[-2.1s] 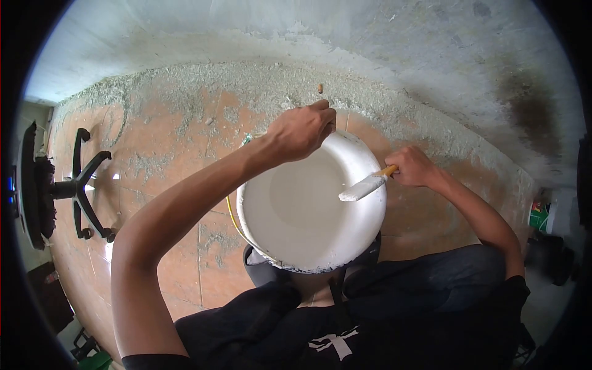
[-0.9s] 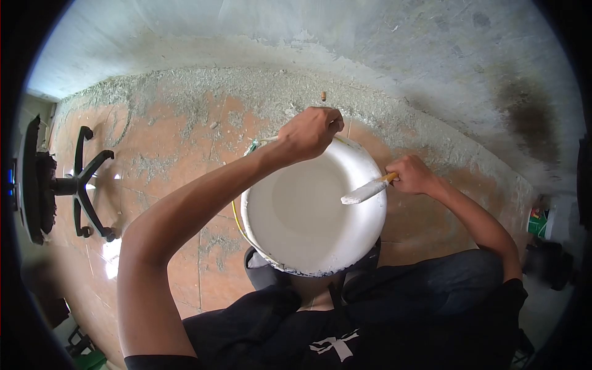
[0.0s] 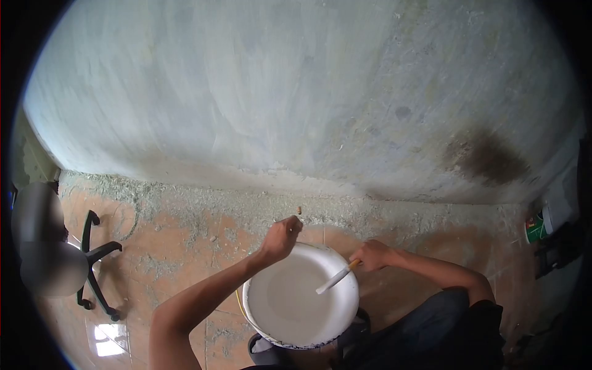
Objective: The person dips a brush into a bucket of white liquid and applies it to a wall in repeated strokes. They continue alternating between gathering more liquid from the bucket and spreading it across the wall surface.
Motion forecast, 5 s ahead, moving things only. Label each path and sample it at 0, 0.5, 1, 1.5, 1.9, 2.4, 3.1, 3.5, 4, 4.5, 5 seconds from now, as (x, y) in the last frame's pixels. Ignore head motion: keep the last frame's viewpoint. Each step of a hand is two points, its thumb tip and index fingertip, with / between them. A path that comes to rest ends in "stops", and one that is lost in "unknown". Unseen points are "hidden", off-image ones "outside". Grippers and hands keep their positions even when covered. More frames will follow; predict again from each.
paintbrush with yellow and orange handle: (345, 272) (346, 274) (343, 270) (341, 276) (344, 273) (352, 261) (347, 228) (377, 93) (418, 5) outside (348, 78)
left hand: (301, 225)/(295, 229) (243, 233)/(251, 228) (241, 255)/(245, 252) (239, 263)/(242, 260) (233, 263)/(238, 259) (224, 175)/(225, 174) (202, 213)/(194, 214) (211, 210)/(201, 197) (208, 204)/(200, 193) (203, 205)/(204, 197) (202, 209)/(202, 204)
right hand: (361, 266)/(360, 264) (364, 254)/(364, 254) (360, 256)/(359, 254) (361, 270)/(364, 265) (366, 262)/(363, 256) (372, 244)/(370, 243) (365, 237)/(365, 239) (387, 115)/(378, 134) (426, 25)/(411, 35) (403, 6)/(385, 16) (348, 96)/(334, 114)

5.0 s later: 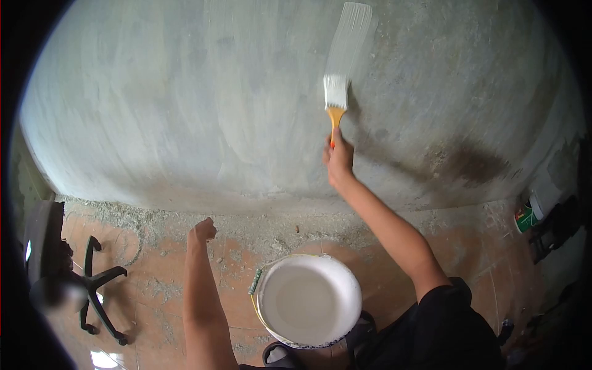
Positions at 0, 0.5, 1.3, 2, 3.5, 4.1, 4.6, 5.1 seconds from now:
paintbrush with yellow and orange handle: (336, 112) (350, 121) (361, 18) (333, 151) (323, 197) (345, 131) (321, 205) (331, 146)
left hand: (209, 232)/(209, 227) (216, 230)/(210, 222) (217, 236)/(211, 237) (216, 238)/(211, 237) (210, 245)/(206, 243) (211, 246)/(208, 239) (212, 247)/(212, 238) (217, 244)/(214, 239)
right hand: (336, 127)/(326, 142) (354, 144)/(355, 148) (372, 35)/(369, 31) (338, 171)/(338, 168) (325, 209)/(325, 207) (349, 149)/(348, 150) (325, 217)/(324, 215) (336, 163)/(332, 164)

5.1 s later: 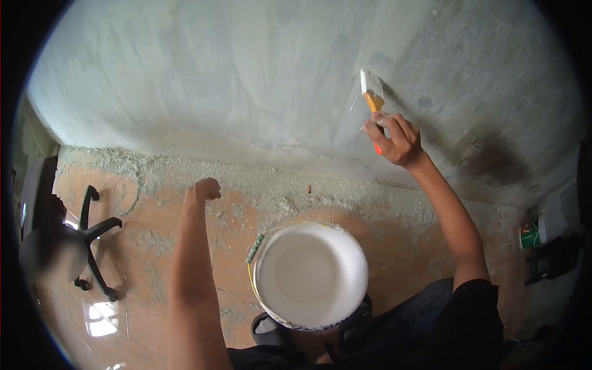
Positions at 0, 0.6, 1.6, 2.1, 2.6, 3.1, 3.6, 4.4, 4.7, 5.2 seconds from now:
paintbrush with yellow and orange handle: (374, 103) (329, 167) (318, 169) (339, 83) (325, 157) (428, 41) (347, 164) (348, 180) (349, 165) (335, 136)
left hand: (218, 198)/(216, 191) (230, 187)/(224, 188) (207, 189)/(210, 191) (211, 184)/(211, 183) (207, 189)/(210, 190) (209, 188)/(210, 189) (208, 189)/(209, 190) (211, 187)/(211, 187) (209, 189)/(209, 190) (220, 186)/(215, 187)
right hand: (375, 124)/(371, 124) (334, 183)/(332, 181) (321, 183)/(322, 182) (343, 103)/(340, 103) (329, 166)/(330, 165) (424, 60)/(425, 52) (348, 179)/(346, 177) (354, 192)/(352, 192) (355, 179)/(353, 179) (340, 159)/(339, 160)

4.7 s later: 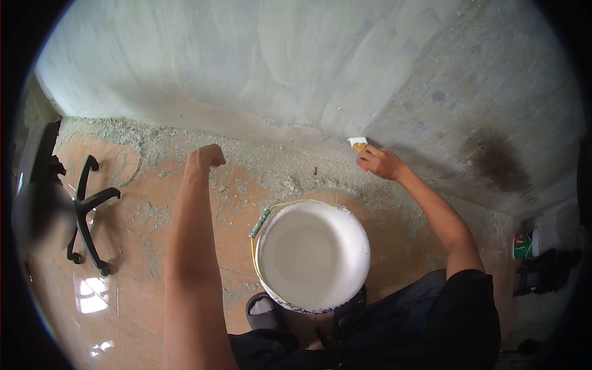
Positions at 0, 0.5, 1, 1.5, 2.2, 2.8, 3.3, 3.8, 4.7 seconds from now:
paintbrush with yellow and orange handle: (360, 148) (352, 117) (345, 127) (360, 103) (351, 102) (328, 148) (326, 140) (356, 140) (381, 117)
left hand: (214, 163)/(214, 164) (226, 159)/(221, 161) (218, 161)/(215, 163) (220, 164)/(216, 165) (221, 161)/(218, 163) (215, 164)/(214, 168) (218, 165)/(217, 167) (222, 165)/(219, 167) (228, 160)/(225, 164)
right hand: (365, 163)/(363, 162) (354, 140)/(354, 140) (348, 137)/(350, 134) (363, 126)/(360, 127) (350, 109)/(353, 104) (330, 165)/(328, 164) (329, 152)/(328, 151) (361, 161)/(358, 160) (383, 141)/(379, 134)

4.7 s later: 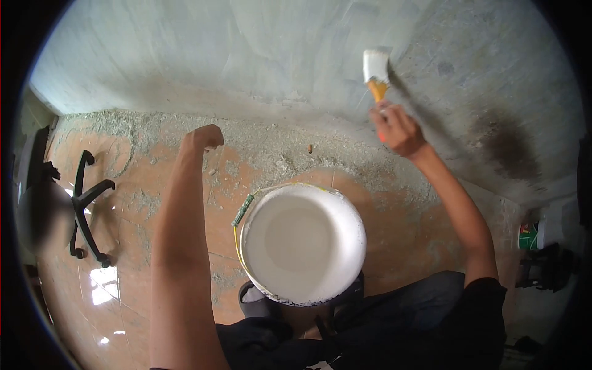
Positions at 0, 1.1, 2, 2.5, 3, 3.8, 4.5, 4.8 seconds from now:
paintbrush with yellow and orange handle: (377, 89) (398, 59) (497, 17) (381, 117) (435, 66) (370, 140) (404, 99) (453, 69)
left hand: (215, 142)/(212, 146) (210, 146)/(207, 146) (210, 144)/(210, 145) (199, 146)/(200, 148) (205, 147)/(209, 147) (206, 149)/(212, 147) (210, 148)/(216, 144) (211, 145)/(217, 142)
right hand: (380, 117)/(375, 108) (397, 87)/(390, 76) (495, 34)/(498, 20) (383, 135)/(379, 131) (436, 85)/(437, 76) (373, 147)/(373, 142) (407, 102)/(409, 97) (450, 90)/(452, 81)

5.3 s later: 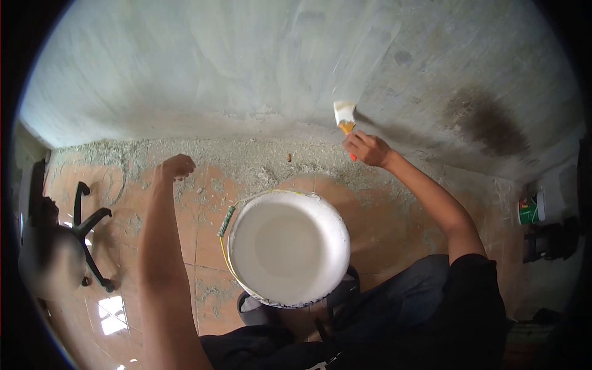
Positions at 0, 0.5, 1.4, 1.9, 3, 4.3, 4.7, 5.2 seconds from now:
paintbrush with yellow and orange handle: (347, 127) (343, 141) (375, 99) outside (381, 97) (499, 38) (439, 44) outside
left hand: (189, 171)/(192, 168) (199, 167)/(202, 164) (232, 149)/(230, 151) (218, 151)/(214, 152) (166, 197)/(164, 191) (198, 215)/(194, 216) (206, 212)/(202, 213) (208, 211)/(206, 212)
right hand: (352, 146)/(350, 143) (348, 154)/(346, 151) (377, 124)/(378, 122) outside (381, 100)/(379, 100) (498, 53)/(502, 45) (434, 73)/(432, 65) (464, 18)/(463, 6)

